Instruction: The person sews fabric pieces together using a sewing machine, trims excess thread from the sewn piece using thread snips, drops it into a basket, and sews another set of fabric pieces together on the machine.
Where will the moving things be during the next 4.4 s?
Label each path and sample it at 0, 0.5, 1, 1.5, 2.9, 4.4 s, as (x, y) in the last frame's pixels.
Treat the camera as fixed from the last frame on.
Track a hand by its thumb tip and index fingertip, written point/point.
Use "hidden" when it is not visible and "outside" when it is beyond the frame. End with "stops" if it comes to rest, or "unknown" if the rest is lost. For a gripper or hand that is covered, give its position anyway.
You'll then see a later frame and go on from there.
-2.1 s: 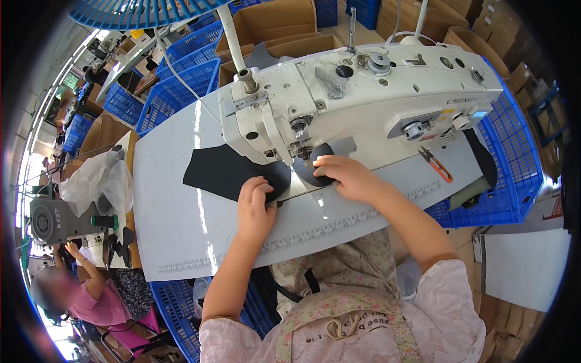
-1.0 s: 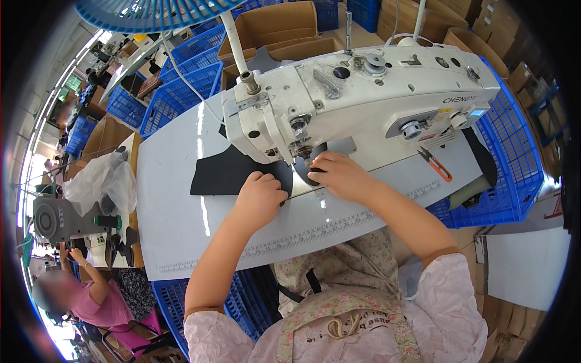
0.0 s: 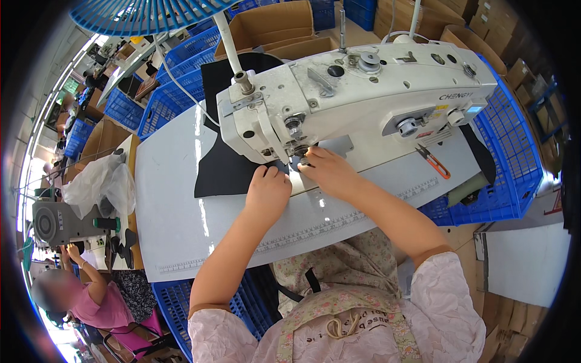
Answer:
black fabric pieces: (227, 165) (229, 168) (229, 171) (224, 161) (236, 178) (236, 177)
left hand: (281, 188)/(281, 185) (282, 185)/(282, 181) (282, 185)/(282, 180) (270, 181)/(275, 166) (284, 188)/(284, 181) (280, 193)/(280, 185)
right hand: (314, 175)/(305, 167) (311, 177)/(304, 170) (304, 182)/(297, 174) (315, 168)/(309, 164) (311, 179)/(309, 176) (316, 174)/(311, 172)

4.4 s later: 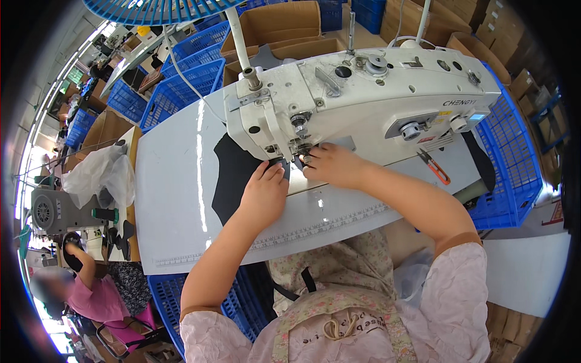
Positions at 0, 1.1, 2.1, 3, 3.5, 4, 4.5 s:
black fabric pieces: (238, 172) (240, 171) (241, 172) (239, 171) (237, 164) (248, 169) (251, 165)
left hand: (281, 190)/(281, 183) (285, 192)/(288, 182) (285, 193)/(288, 182) (287, 183)/(287, 173) (273, 187)/(277, 168) (282, 192)/(282, 185) (283, 190)/(283, 183)
right hand: (317, 173)/(313, 171) (316, 174)/(307, 171) (313, 175)/(307, 172) (310, 171)/(303, 167) (326, 155)/(320, 147) (319, 182)/(320, 179) (317, 176)/(318, 173)

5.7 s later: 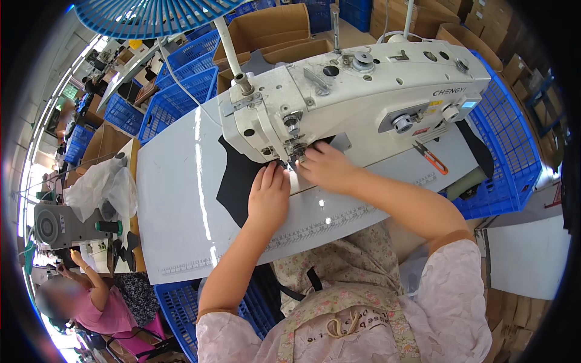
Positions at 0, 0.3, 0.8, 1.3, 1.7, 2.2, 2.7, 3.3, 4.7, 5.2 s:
black fabric pieces: (245, 176) (248, 172) (256, 172) (256, 172) (257, 169) (259, 169) (271, 170) (270, 172) (260, 170) (259, 167)
left hand: (284, 187)/(284, 173) (275, 198)/(276, 185) (285, 199)/(284, 187) (289, 193)/(287, 186) (289, 189)/(288, 181) (282, 197)/(279, 179) (285, 202)/(285, 190) (288, 202)/(288, 187) (290, 184)/(288, 174) (288, 187)/(285, 174)
right hand: (312, 171)/(310, 167) (320, 173)/(314, 167) (316, 183)/(318, 181) (308, 181)/(312, 178) (303, 177)/(307, 174) (321, 170)/(310, 158) (313, 187)/(314, 180) (309, 186)/(307, 176) (309, 182)/(305, 170) (311, 180)/(307, 170)

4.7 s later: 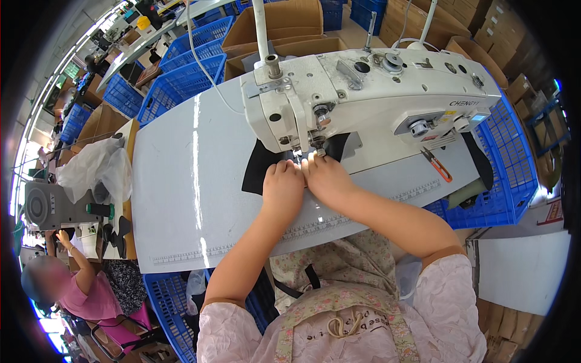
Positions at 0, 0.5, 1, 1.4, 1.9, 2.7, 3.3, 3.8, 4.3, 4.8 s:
black fabric pieces: (265, 162) (265, 159) (281, 162) (283, 161) (283, 158) (274, 157) (269, 163) (268, 164) (272, 163) (273, 163)
orange thread snips: (438, 165) (438, 165) (438, 165) (438, 165) (438, 165) (438, 165) (431, 161) (387, 170) (321, 167) (318, 165)
left hand: (295, 179)/(294, 168) (294, 181)/(292, 168) (288, 188)/(293, 179) (290, 190)/(297, 182) (292, 185)/(297, 177) (295, 176)/(306, 163) (319, 168)/(309, 160) (309, 166)/(303, 166) stops
right hand: (315, 178)/(311, 166) (317, 176)/(314, 165) (319, 184)/(319, 178) (319, 181)/(319, 176) (319, 177)/(318, 170) (329, 197)/(322, 187) (432, 167)/(434, 157) (389, 179)/(388, 170) (332, 179)/(329, 163) (333, 178)/(329, 164)

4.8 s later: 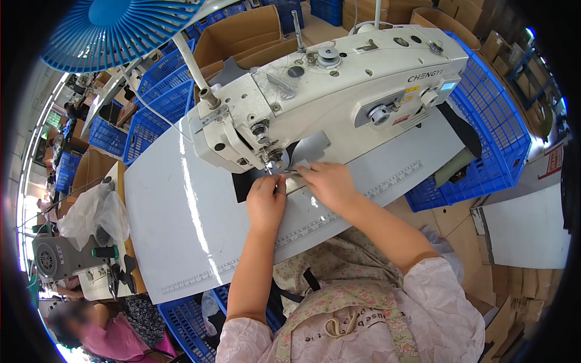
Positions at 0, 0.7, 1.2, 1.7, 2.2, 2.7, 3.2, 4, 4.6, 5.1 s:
black fabric pieces: (248, 181) (256, 179) (254, 175) (247, 175) (244, 175) (242, 175) (250, 175) (243, 175) (239, 174) (237, 174)
orange thread snips: (292, 172) (385, 169) stops
left hand: (282, 179)/(278, 181) (273, 210)/(270, 198) (266, 193)/(270, 186) (267, 190)/(271, 181) (268, 188)/(277, 175) (269, 186)/(277, 172) (269, 187)/(270, 181) (269, 184)/(270, 179) (266, 185)/(267, 175) (262, 184)/(265, 175)
right hand: (308, 183)/(302, 170) (318, 181)/(307, 175) (303, 177)/(301, 174) (300, 176)/(299, 175) (299, 173)/(292, 170) (302, 161)/(299, 158) (302, 169)/(300, 166) (298, 180)/(299, 177) (292, 186)/(288, 180) (284, 189)/(284, 185)

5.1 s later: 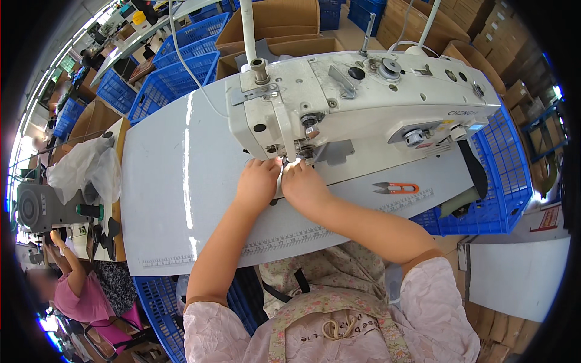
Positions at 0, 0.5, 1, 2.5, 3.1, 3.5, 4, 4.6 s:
black fabric pieces: (250, 158) (249, 158) (247, 158) (262, 162) (272, 167) (273, 163) stops
left hand: (273, 175)/(278, 166) (263, 165)/(269, 156) (266, 177)/(271, 169) (280, 183)/(280, 177) (277, 192)/(280, 181) (281, 186)/(281, 181) (279, 186)/(283, 179) (280, 183)/(284, 173)
right hand: (296, 185)/(296, 181) (297, 185)/(295, 176) (306, 168)/(307, 162) (304, 177)/(303, 175) (311, 180)/(312, 179) (301, 179)/(299, 176) stops

